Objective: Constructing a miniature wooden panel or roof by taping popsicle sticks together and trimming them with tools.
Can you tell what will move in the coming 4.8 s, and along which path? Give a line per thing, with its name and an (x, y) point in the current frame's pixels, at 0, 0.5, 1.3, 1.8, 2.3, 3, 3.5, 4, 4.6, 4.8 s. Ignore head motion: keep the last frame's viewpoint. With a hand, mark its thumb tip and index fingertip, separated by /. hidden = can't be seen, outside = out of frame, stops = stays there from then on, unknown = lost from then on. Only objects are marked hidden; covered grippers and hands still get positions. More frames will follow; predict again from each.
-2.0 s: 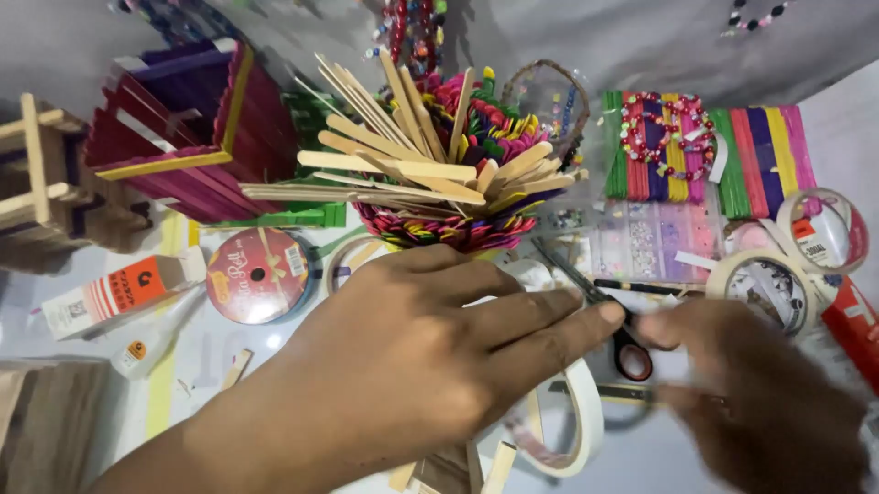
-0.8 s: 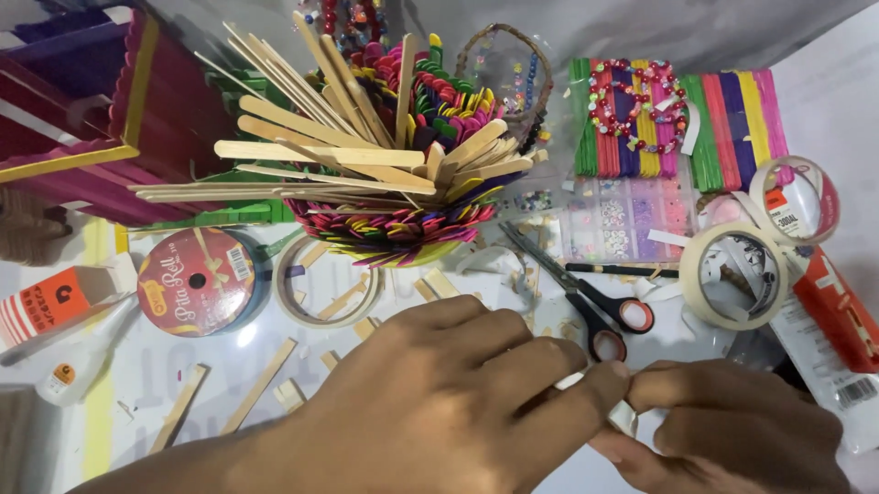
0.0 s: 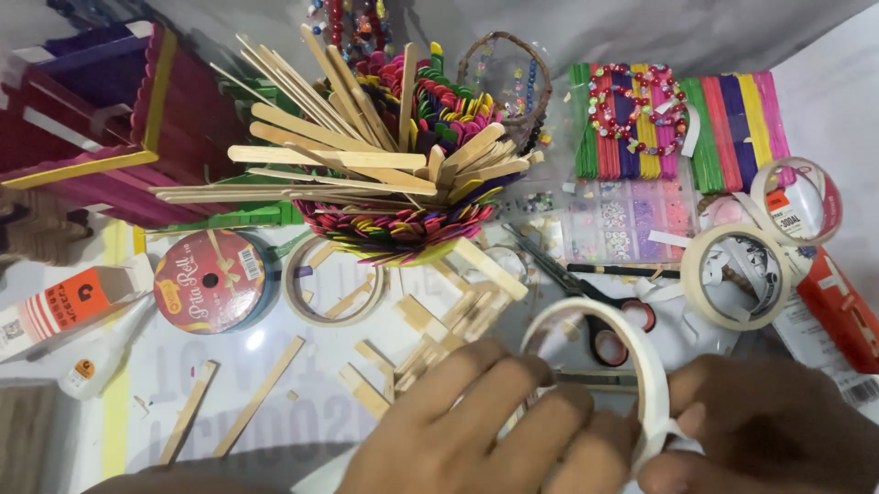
narrow white tape roll: (595, 384) (612, 457) (491, 425) (522, 440) (503, 407) stops
miniature popsicle stick structure with posts: (439, 327) (439, 327) (439, 327) (439, 327) (439, 327) (480, 333) (513, 365) (470, 370) stops
small piece of white tape: hidden hidden hidden hidden hidden (605, 354) (610, 421) (579, 408) stops
left hand: (605, 396)/(601, 409) outside/(605, 489) (525, 461)/(523, 449) (496, 479)/(505, 479) outside (480, 352)/(483, 354) (529, 389)/(540, 386) (540, 417)/(537, 396) stops
right hand: (652, 474)/(675, 454) (686, 460)/(663, 485) (539, 460)/(531, 463) (656, 485)/(665, 488) (647, 381)/(628, 359) (618, 367)/(615, 381) (624, 422)/(628, 366) (600, 406)/(651, 388) (602, 408)/(660, 392) (601, 405)/(656, 398)

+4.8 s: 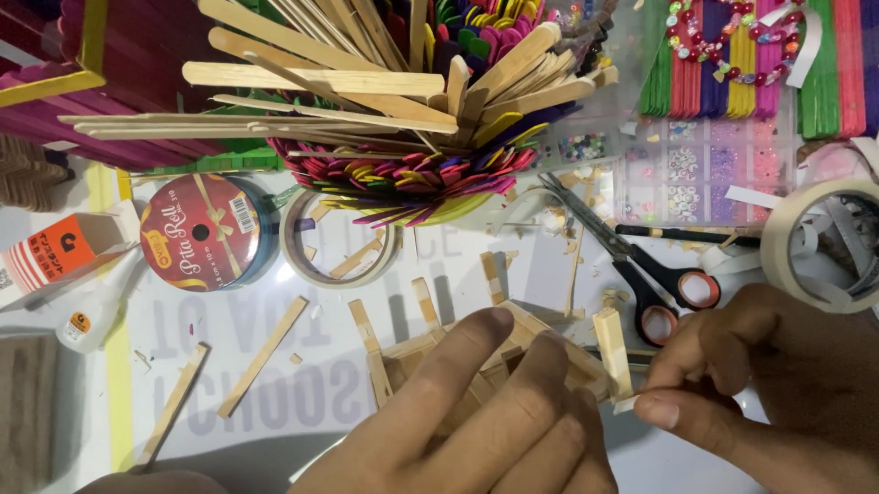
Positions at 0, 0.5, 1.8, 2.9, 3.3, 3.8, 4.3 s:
miniature popsicle stick structure with posts: (497, 360) (498, 360) (495, 354) (508, 327) (546, 347) (558, 392) (561, 397)
small piece of white tape: (625, 405) (626, 403) (622, 384) (595, 336) (608, 356) (629, 371) (632, 387)
left hand: (585, 423)/(576, 407) (585, 420)/(571, 410) (597, 405)/(594, 386) (563, 374)/(578, 349) (518, 375)/(580, 328) (492, 367)/(593, 364) (515, 385)/(601, 379)
right hand: (649, 400)/(723, 401) (648, 395)/(746, 407) (642, 385)/(676, 370) (640, 391)/(603, 328) (646, 435)/(638, 355) (660, 460)/(662, 353) (656, 428)/(670, 361)

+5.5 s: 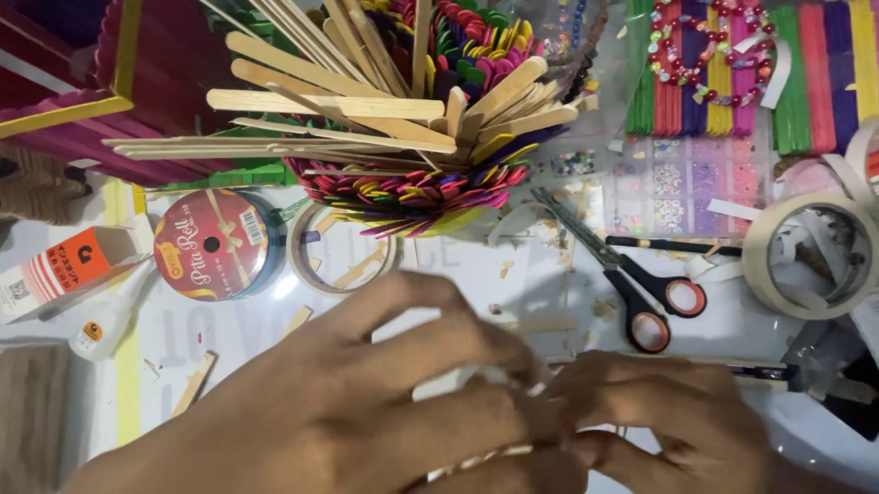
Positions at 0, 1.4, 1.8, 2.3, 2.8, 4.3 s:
miniature popsicle stick structure with posts: (481, 425) (471, 397) (463, 444) (404, 355) (425, 350) (552, 400)
yellow and black utility knife: (735, 369) (731, 390) (696, 361) (654, 333) (607, 310) outside
small piece of white tape: hidden hidden outside hidden hidden (596, 445)
left hand: (520, 439)/(523, 416) outside outside (471, 471)/(435, 403) (545, 459)/(494, 383) (593, 475)/(566, 430)
right hand: (565, 444)/(548, 413) (705, 374)/(649, 340) (664, 358)/(602, 342) (651, 367)/(627, 252) (591, 340)/(558, 325) (567, 472)/(591, 432)

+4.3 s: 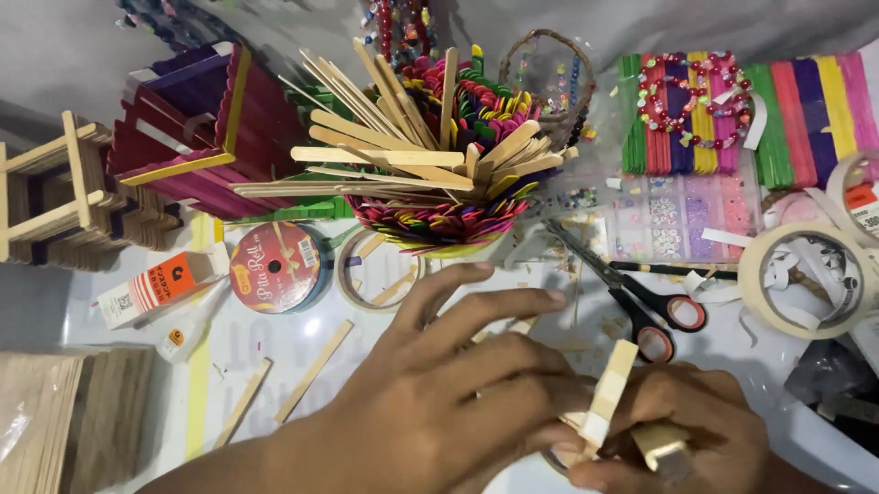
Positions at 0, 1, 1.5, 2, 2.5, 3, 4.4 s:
miniature popsicle stick structure with posts: (556, 391) (481, 408) (485, 405) (530, 413) (463, 412) stops
yellow and black utility knife: (662, 447) (613, 419) (710, 420) (693, 443) (725, 439) (599, 407) (637, 407)
small piece of white tape: (593, 428) hidden hidden hidden hidden hidden (544, 381)
left hand: (577, 427)/(561, 402) (521, 372)/(548, 356) (530, 389)/(547, 376) (569, 398)/(588, 395) (532, 352)/(556, 352) (528, 363)/(557, 359) (526, 367)/(552, 366)
right hand: (575, 464)/(597, 430) (646, 447)/(621, 407) (674, 459)/(663, 384) (613, 422)/(606, 398) (692, 455)/(668, 401) (626, 419)/(604, 386) (629, 435)/(602, 398)

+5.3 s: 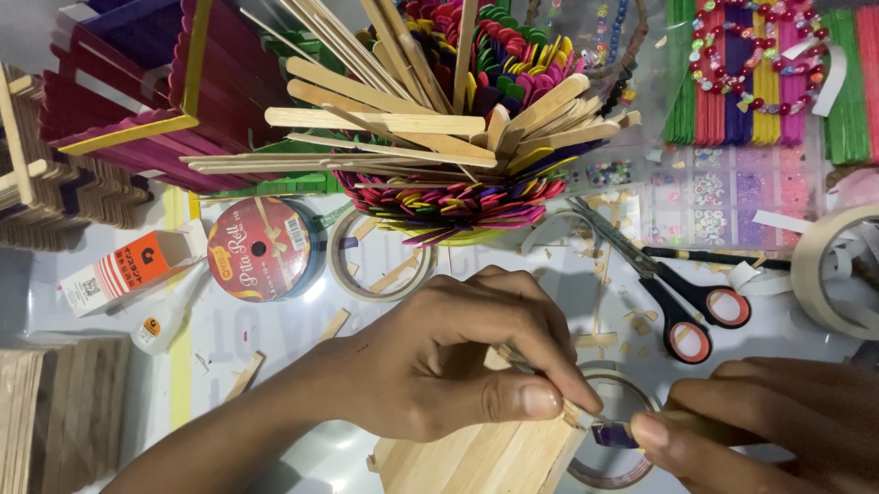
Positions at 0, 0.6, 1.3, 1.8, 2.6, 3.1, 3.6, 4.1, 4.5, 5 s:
yellow and black utility knife: (680, 431) (637, 439) (671, 432) (669, 433) (655, 429) (655, 421) (694, 404) (654, 427) stops
small piece of white tape: (582, 419) (581, 419) (583, 420) (583, 420) (587, 413) (591, 402) stops
left hand: (559, 401)/(588, 397) (558, 403)/(587, 395) (556, 401)/(589, 397) (556, 402)/(590, 398) (553, 393)/(591, 391) (557, 382)/(591, 379) stops
right hand: (667, 460)/(642, 420) (660, 458)/(646, 415) (666, 455)/(637, 423) (668, 462)/(637, 422) (671, 466)/(657, 390) (674, 436)/(658, 382) (691, 382)/(697, 410) (671, 480)/(651, 391) (684, 467)/(673, 386) (688, 475)/(668, 390)

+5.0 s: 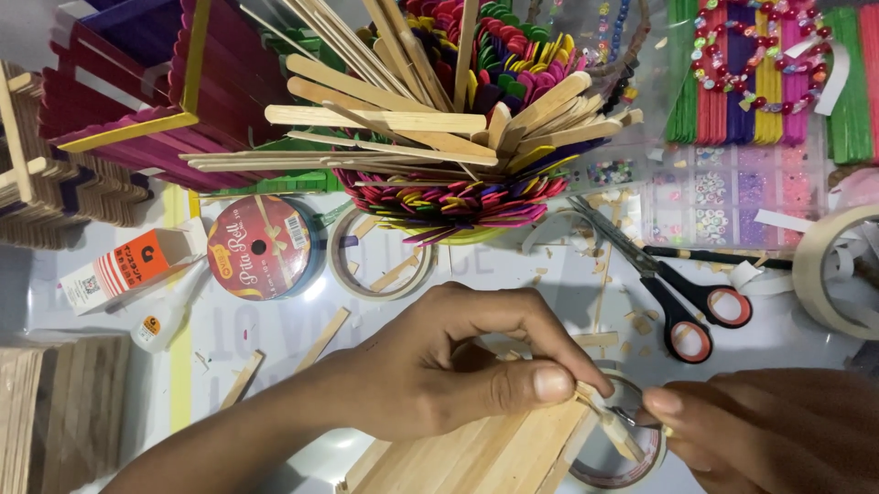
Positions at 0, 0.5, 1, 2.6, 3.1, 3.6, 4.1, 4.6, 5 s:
miniature popsicle stick structure with posts: (474, 446) (473, 446) (472, 446) (497, 451) (498, 454) (513, 457) (488, 447) (489, 445) (495, 445)
yellow and black utility knife: (655, 428) (655, 430) (655, 432) (667, 407) (740, 428) (720, 405) (689, 420) (679, 409) (674, 408)
small piece of white tape: (597, 402) (598, 402) (595, 403) (608, 395) (608, 395) (609, 395) (609, 395) (605, 387) (613, 392)
left hand: (563, 383)/(595, 377) (563, 382)/(595, 379) (561, 380)/(594, 377) (574, 383)/(602, 375) (580, 402)/(596, 388) (588, 417)/(585, 411) (570, 371)/(607, 375) (570, 364)/(619, 368) (573, 366)/(620, 368)
right hand: (688, 475)/(669, 390) outside/(657, 394) outside/(655, 397) (692, 400)/(652, 420) (655, 424)/(640, 385) (635, 419)/(625, 418) (694, 438)/(692, 463) (689, 416)/(655, 385) (684, 416)/(661, 376)

